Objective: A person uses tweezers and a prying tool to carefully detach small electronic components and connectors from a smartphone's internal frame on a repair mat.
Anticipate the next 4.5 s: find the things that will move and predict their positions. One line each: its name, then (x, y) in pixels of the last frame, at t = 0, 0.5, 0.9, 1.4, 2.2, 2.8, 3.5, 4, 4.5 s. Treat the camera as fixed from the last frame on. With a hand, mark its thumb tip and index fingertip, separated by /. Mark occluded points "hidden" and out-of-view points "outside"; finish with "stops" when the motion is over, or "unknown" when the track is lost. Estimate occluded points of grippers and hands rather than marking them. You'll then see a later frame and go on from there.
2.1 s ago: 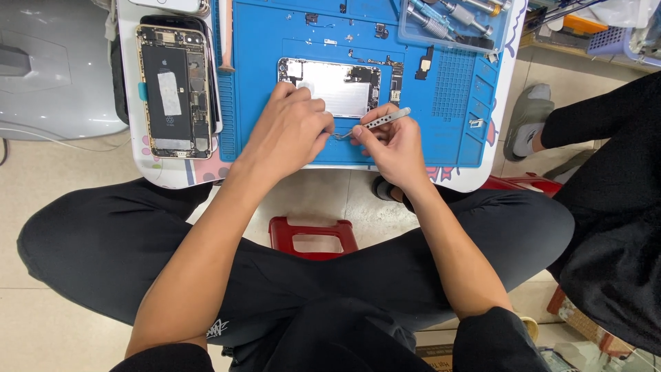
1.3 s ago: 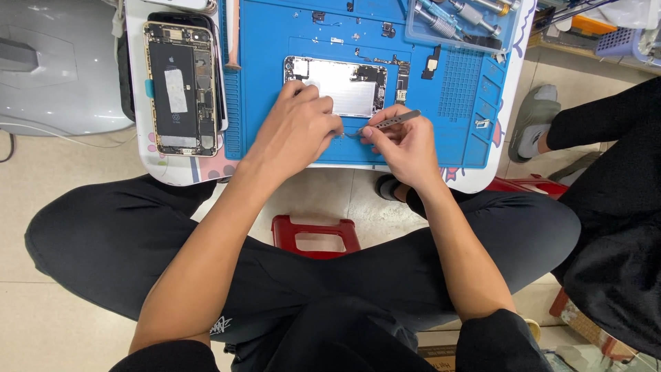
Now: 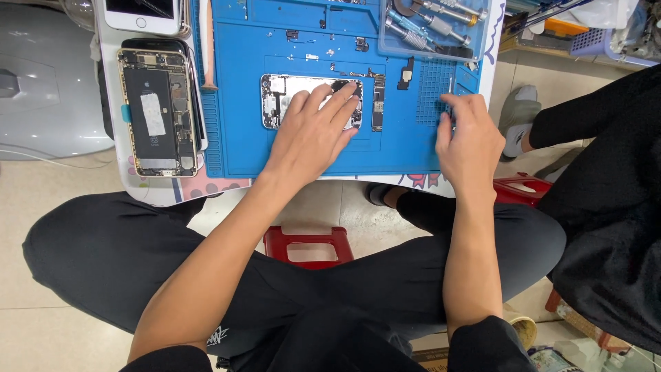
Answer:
silver precision screwdriver: (442, 27) (442, 27) (442, 27) (437, 30) (484, 84) (398, 113) (389, 113) (380, 115) (372, 105)
left hand: (356, 128)/(355, 104) (355, 135)/(352, 109) (356, 139)/(354, 107) (356, 135)/(350, 104) (353, 135)/(353, 109) (354, 134)/(352, 120) stops
right hand: (448, 115)/(442, 100) (438, 120)/(435, 101) (474, 72)/(476, 49) (445, 28)/(443, 22) (466, 79)/(465, 74) (377, 115)/(385, 111) (373, 114)/(377, 109) (366, 116)/(374, 101) (371, 109)/(367, 102)

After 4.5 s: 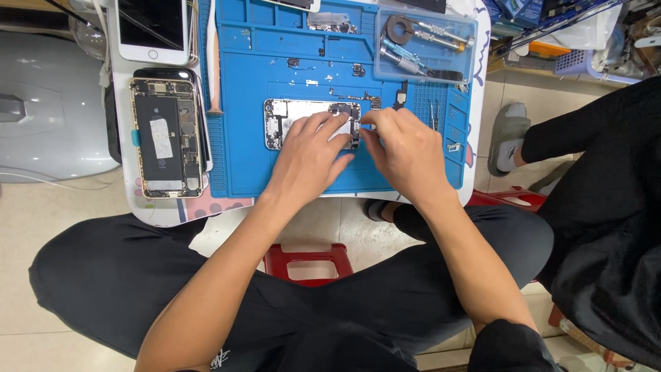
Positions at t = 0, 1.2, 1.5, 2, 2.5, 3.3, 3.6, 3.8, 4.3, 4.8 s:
silver precision screwdriver: (370, 127) (368, 133) (367, 134) (371, 138) (371, 140) (375, 136) (376, 134) (379, 135) (439, 79) (437, 49)
right hand: (369, 131)/(365, 124) (372, 127)/(370, 121) (374, 134)/(371, 129) (379, 139)/(373, 132) (379, 134)/(372, 127) (370, 142)/(369, 125) (377, 141)/(368, 127) (378, 142)/(369, 127) (432, 77)/(434, 72) (435, 55)/(437, 43)

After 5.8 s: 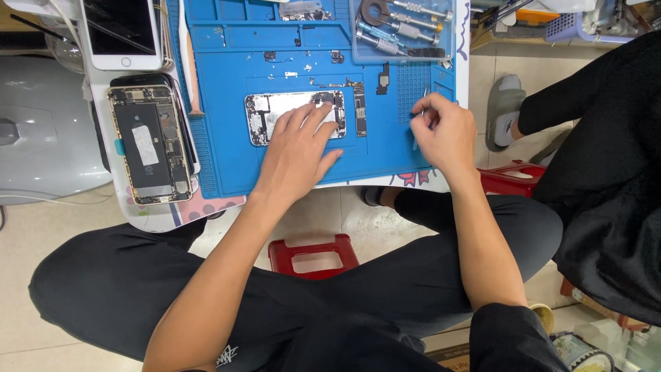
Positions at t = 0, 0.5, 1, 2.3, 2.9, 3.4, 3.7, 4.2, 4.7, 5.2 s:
curved metal tweezers: (424, 107) (406, 99) (373, 122) (354, 124) (347, 123) (345, 119) (345, 118) (348, 119) (351, 119) (358, 114)
right hand: (424, 120)/(415, 114) (397, 113)/(406, 92) (362, 121)/(362, 117) (356, 124)/(352, 122) (355, 122)/(352, 120) stops

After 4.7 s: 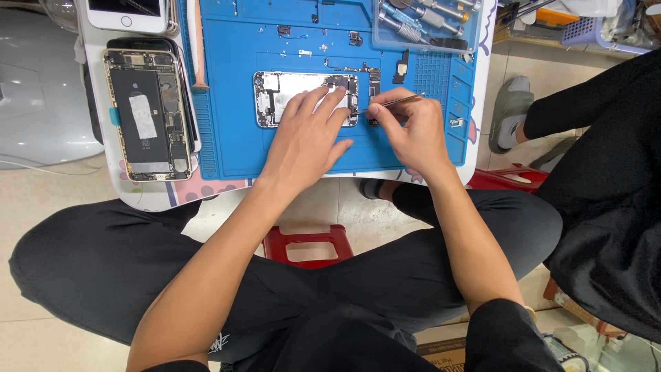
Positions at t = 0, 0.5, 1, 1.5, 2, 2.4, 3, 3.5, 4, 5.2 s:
curved metal tweezers: (395, 102) (393, 103) (396, 99) (400, 98) (387, 95) (359, 90) (370, 84) (353, 86) (391, 92) (362, 136)
tiny silver metal bracket: hidden hidden hidden (348, 118) (320, 143) stops
left hand: (349, 141)/(346, 113) (349, 142)/(347, 113) (348, 142)/(346, 112) (347, 123)/(350, 109) (296, 99)/(304, 92) (297, 110)/(298, 100) (299, 113)/(299, 103) (280, 111)/(279, 83) (311, 107)/(317, 98) (305, 90)/(308, 88)
right hand: (374, 106)/(368, 104) (373, 105)/(366, 105) (373, 103)/(365, 102) (373, 101)/(365, 104) (359, 100)/(353, 103) (339, 87)/(335, 78) (348, 78)/(341, 78) (335, 83)/(333, 80) (367, 86)/(360, 89) (343, 139)/(340, 136)

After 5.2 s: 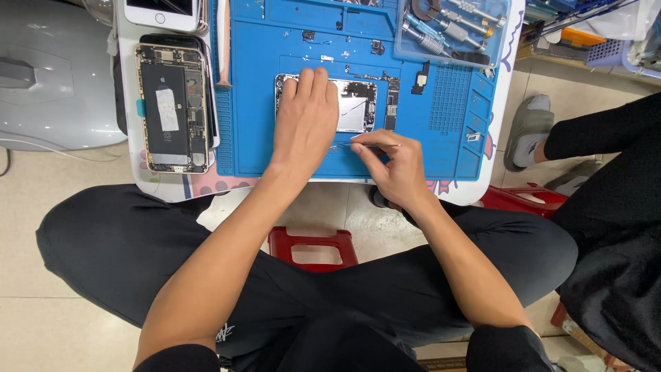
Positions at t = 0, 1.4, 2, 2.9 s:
curved metal tweezers: (374, 145) (392, 145) (388, 128) (343, 126)
left hand: (321, 95)/(324, 93) (319, 98)/(321, 99) (300, 91)/(293, 95) (295, 152)/(295, 154)
right hand: (355, 146)/(352, 143) (374, 142)/(374, 144) (365, 128)/(361, 136) (325, 128)/(319, 135)

